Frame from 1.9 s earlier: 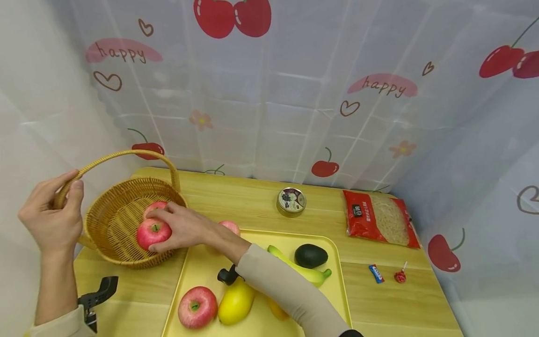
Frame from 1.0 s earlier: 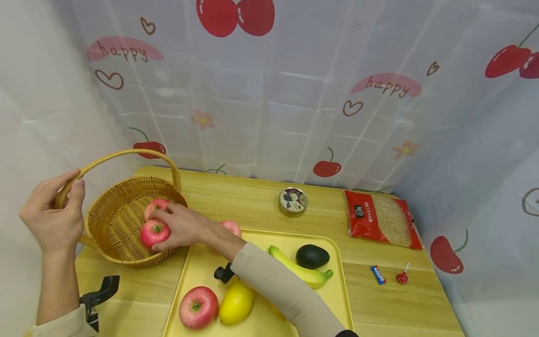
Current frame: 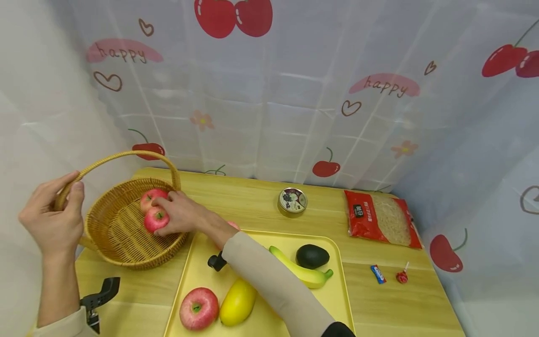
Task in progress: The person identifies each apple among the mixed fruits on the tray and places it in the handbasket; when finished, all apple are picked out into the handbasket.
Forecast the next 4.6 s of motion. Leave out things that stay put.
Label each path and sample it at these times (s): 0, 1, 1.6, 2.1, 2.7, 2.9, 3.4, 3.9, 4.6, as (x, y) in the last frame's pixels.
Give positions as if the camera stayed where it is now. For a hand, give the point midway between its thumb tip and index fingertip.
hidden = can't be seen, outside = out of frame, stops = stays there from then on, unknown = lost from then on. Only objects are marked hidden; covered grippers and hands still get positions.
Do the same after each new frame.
red apple: (153, 198) (146, 196) (144, 196) (143, 196) (136, 201) stops
right hand: (156, 220) (154, 214) (156, 214) (155, 214) (157, 213) stops

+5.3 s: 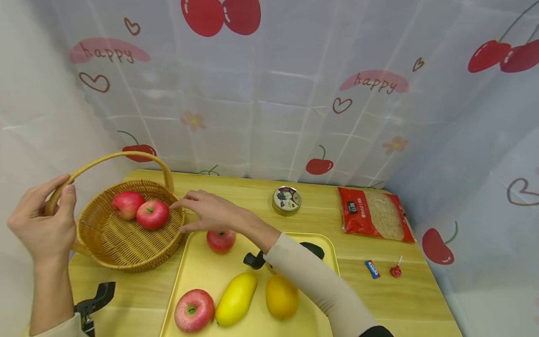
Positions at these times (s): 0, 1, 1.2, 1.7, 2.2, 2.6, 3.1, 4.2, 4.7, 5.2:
red apple: (221, 240) (220, 237) (220, 237) (220, 237) (220, 237) (220, 238) (220, 238) (217, 238) (214, 236) (211, 233)
right hand: (178, 220) (221, 237) (222, 237) (222, 237) (221, 238) (220, 238) (221, 239) (218, 238) (214, 236) (211, 233)

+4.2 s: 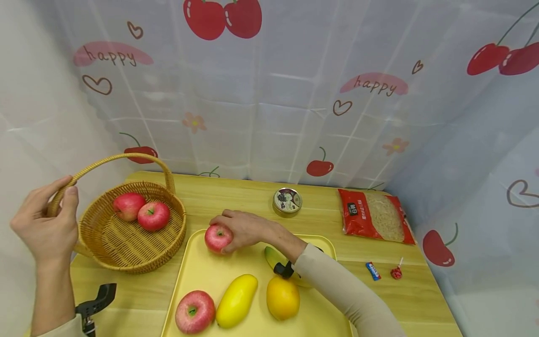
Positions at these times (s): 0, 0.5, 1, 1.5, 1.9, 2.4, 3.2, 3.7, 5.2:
red apple: (218, 238) (215, 236) (212, 232) (208, 231) (202, 230) (193, 229) (177, 227) (166, 226) (157, 232)
right hand: (219, 239) (215, 237) (212, 234) (207, 232) (202, 230) (191, 231) (176, 228) (164, 226) (156, 232)

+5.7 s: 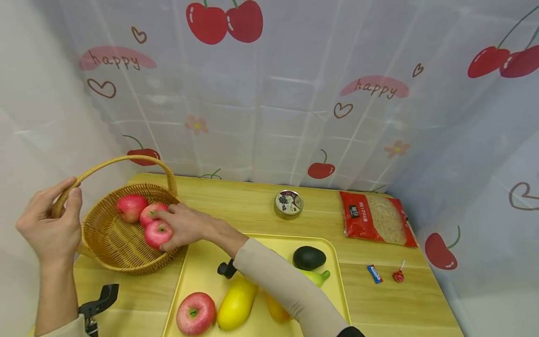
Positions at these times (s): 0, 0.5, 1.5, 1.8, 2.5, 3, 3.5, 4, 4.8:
right hand: (158, 234) (160, 234) (160, 233) (160, 233) (159, 233) (159, 233) (158, 231) (155, 231) (165, 246)

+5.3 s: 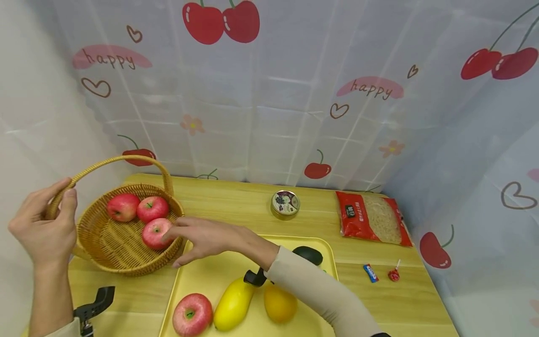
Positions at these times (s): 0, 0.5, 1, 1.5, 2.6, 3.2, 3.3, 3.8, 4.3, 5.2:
large red apple: (192, 315) (192, 315) (192, 315) (192, 315) (190, 317) (190, 317) (190, 318) (189, 316) (187, 311) (182, 301)
right hand: (171, 255) (182, 261) (184, 281) (189, 305) (190, 322) (190, 322) (190, 322) (188, 322) (185, 318) (179, 307)

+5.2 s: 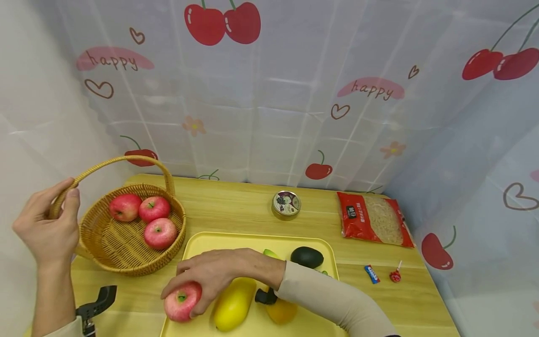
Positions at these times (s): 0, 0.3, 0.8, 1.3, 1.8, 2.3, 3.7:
large red apple: (183, 301) (179, 292) (169, 274) (153, 256) (139, 251) (136, 250) (132, 248)
right hand: (180, 307) (175, 299) (164, 279) (147, 261) (133, 253) (130, 251) (129, 248)

